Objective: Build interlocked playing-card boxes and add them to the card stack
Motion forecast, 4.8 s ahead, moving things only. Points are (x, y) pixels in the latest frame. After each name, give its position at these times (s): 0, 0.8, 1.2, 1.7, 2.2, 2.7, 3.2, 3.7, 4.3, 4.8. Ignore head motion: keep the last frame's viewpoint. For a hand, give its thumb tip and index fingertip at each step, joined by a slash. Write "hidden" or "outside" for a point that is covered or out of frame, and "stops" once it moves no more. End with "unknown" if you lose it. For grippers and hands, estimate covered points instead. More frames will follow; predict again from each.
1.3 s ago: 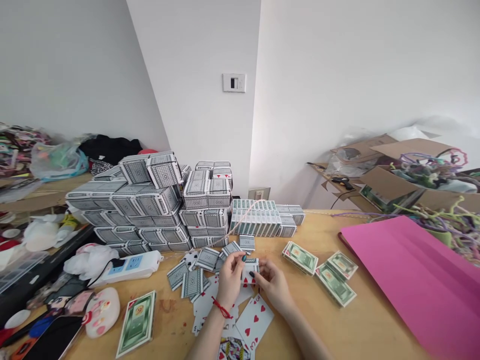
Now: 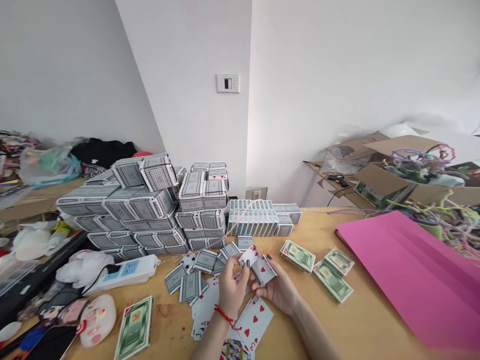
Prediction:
folded playing card: (248, 257) (248, 267) (251, 267) (253, 271) hidden hidden hidden hidden hidden hidden
left hand: (246, 267)/(246, 262) (259, 279)/(248, 253) (251, 275)/(253, 256) (250, 280)/(255, 258) (253, 282)/(259, 260) (260, 282)/(262, 262) (260, 284)/(264, 264) (257, 266)/(262, 272) (262, 278)/(259, 257) (265, 283)/(262, 256)
right hand: (266, 259)/(252, 271) (267, 261)/(264, 258) (266, 262)/(263, 256) (260, 267)/(262, 256) (261, 268)/(259, 263) (257, 273)/(255, 264) (259, 273)/(258, 269) (257, 281)/(258, 260) (267, 264)/(262, 250) (270, 268)/(264, 251)

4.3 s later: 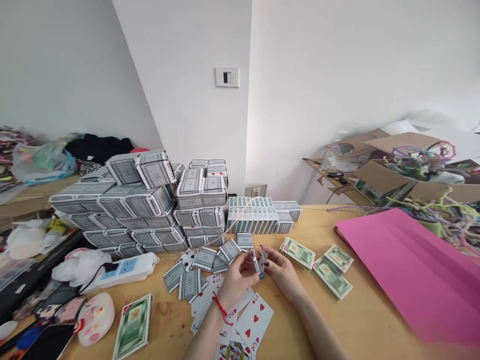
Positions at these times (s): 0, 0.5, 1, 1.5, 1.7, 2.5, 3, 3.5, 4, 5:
folded heart playing card: (259, 263) (263, 264) (263, 265) (261, 265) (260, 265) (256, 262) (255, 263) (257, 264) (255, 265) (261, 280)
left hand: (262, 275)/(258, 255) (265, 280)/(262, 254) (261, 281)/(262, 256) (256, 277)/(258, 253) (253, 276)/(255, 253) (248, 272)/(252, 251) (247, 272)/(252, 251) (253, 275)/(257, 251) (249, 263)/(249, 259) (253, 263)/(252, 288)
right hand: (267, 262)/(261, 248) (270, 266)/(264, 248) (270, 269)/(264, 249) (268, 262)/(259, 250) (265, 262)/(258, 248) (262, 262)/(260, 267) (260, 262)/(263, 271) (262, 264)/(257, 262) (260, 267)/(256, 272) (271, 264)/(269, 282)

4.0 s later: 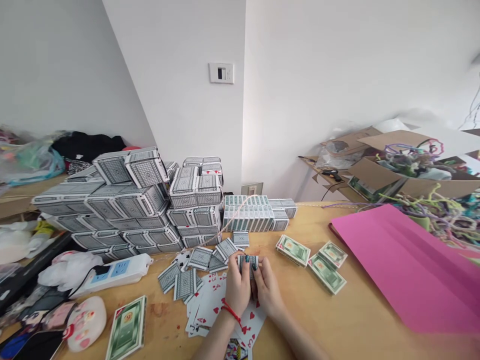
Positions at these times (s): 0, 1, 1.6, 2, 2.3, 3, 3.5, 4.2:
folded heart playing card: (251, 264) (256, 279) (260, 247) (264, 242) stops
folded grey card square: (226, 249) (226, 249) (229, 248) (245, 252) (250, 249) stops
folded grey card square: (200, 258) (200, 258) (200, 258) (200, 258) (208, 260) (230, 258) stops
folded grey card square: (185, 284) (185, 284) (185, 284) (185, 284) (187, 282) (193, 277) (198, 273) (218, 254)
left hand: (245, 262)/(245, 257) (249, 262)/(248, 286) (236, 268)/(237, 253) (240, 267)/(243, 252) (214, 272)/(207, 254) (207, 274)/(210, 257) (186, 264)/(196, 256) (220, 259)/(216, 242)
right hand: (255, 265)/(252, 270) (266, 262)/(265, 280) (263, 255)/(266, 242) (262, 257)/(261, 260) (256, 263)/(255, 266) (248, 278)/(241, 268) (246, 276)/(239, 272) (251, 271)/(244, 272)

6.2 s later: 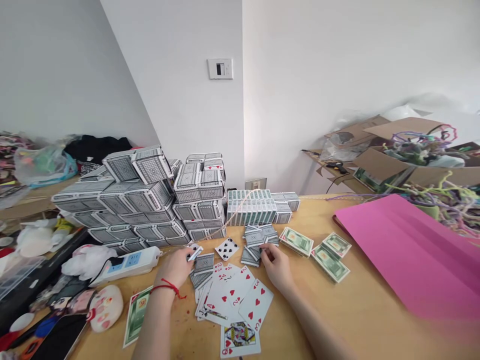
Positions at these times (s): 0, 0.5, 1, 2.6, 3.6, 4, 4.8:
folded card square with black pips: (193, 255) (182, 271) hidden hidden hidden hidden hidden
ace of hearts card: hidden hidden hidden (256, 259) (274, 260) (266, 248) (266, 243)
two of hearts card: (235, 290) (235, 290) (235, 290) (238, 284) (246, 276) (251, 277) (247, 261)
left hand: (191, 261)/(195, 257) (180, 267)/(182, 272) (204, 277)/(205, 253) (227, 295)/(230, 281) (238, 287)/(233, 275) (245, 289)/(241, 273) (236, 254)/(239, 259)
right hand: (263, 251)/(260, 251) (262, 252)/(259, 251) (263, 251)/(260, 250) (257, 264)/(260, 266) (280, 261)/(281, 264) (273, 249)/(275, 254) (270, 241)/(270, 248)

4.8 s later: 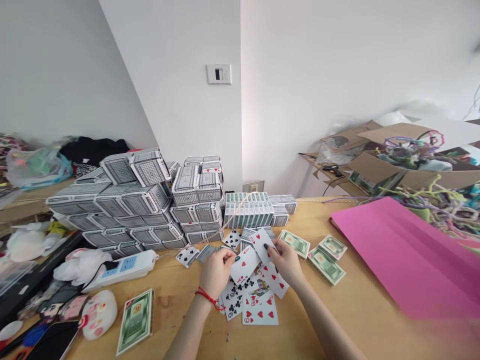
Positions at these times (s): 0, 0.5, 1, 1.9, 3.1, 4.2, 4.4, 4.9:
ace of hearts card: (263, 246) (259, 247) (251, 263) (247, 260) (252, 253) (257, 252) (255, 252) (252, 253)
two of hearts card: (244, 264) (243, 252) (245, 258) (249, 254) (243, 255) (245, 252) (245, 253) (242, 256)
left hand: (233, 257)/(236, 262) (234, 252)/(235, 253) (241, 261)/(236, 268) (239, 258)/(235, 271) (240, 251)/(247, 258) (244, 250)/(248, 251) (246, 252)/(250, 253) (248, 251)/(245, 258)
right hand: (267, 244)/(266, 251) (264, 251)/(259, 247) (257, 261)/(259, 264) (254, 260)/(254, 259) (257, 250)/(258, 254) (259, 249)/(261, 254) (258, 247)/(263, 253) (259, 247)/(261, 257)

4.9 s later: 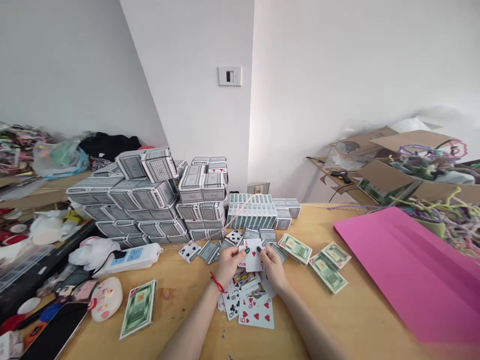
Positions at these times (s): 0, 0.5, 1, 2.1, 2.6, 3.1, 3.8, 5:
ace of hearts card: (253, 254) (252, 253) (252, 256) (251, 260) (248, 261) (251, 261) (249, 262) (256, 267)
two of hearts card: (242, 256) (242, 250) (263, 252) (261, 263) (260, 262) (258, 262) (258, 265) hidden
left hand: (248, 252)/(246, 259) (245, 250)/(245, 258) (247, 255)/(252, 255) (245, 255)/(242, 264) (240, 254)/(240, 262) (243, 260)/(245, 262) (241, 255)/(239, 262) (250, 265)/(253, 270)
right hand: (260, 249)/(262, 259) (258, 251)/(258, 255) (258, 252)/(261, 257) (255, 257)/(258, 263) (251, 260)/(251, 267) (255, 260)/(249, 258) (260, 261)/(255, 263) (265, 256)/(261, 265)

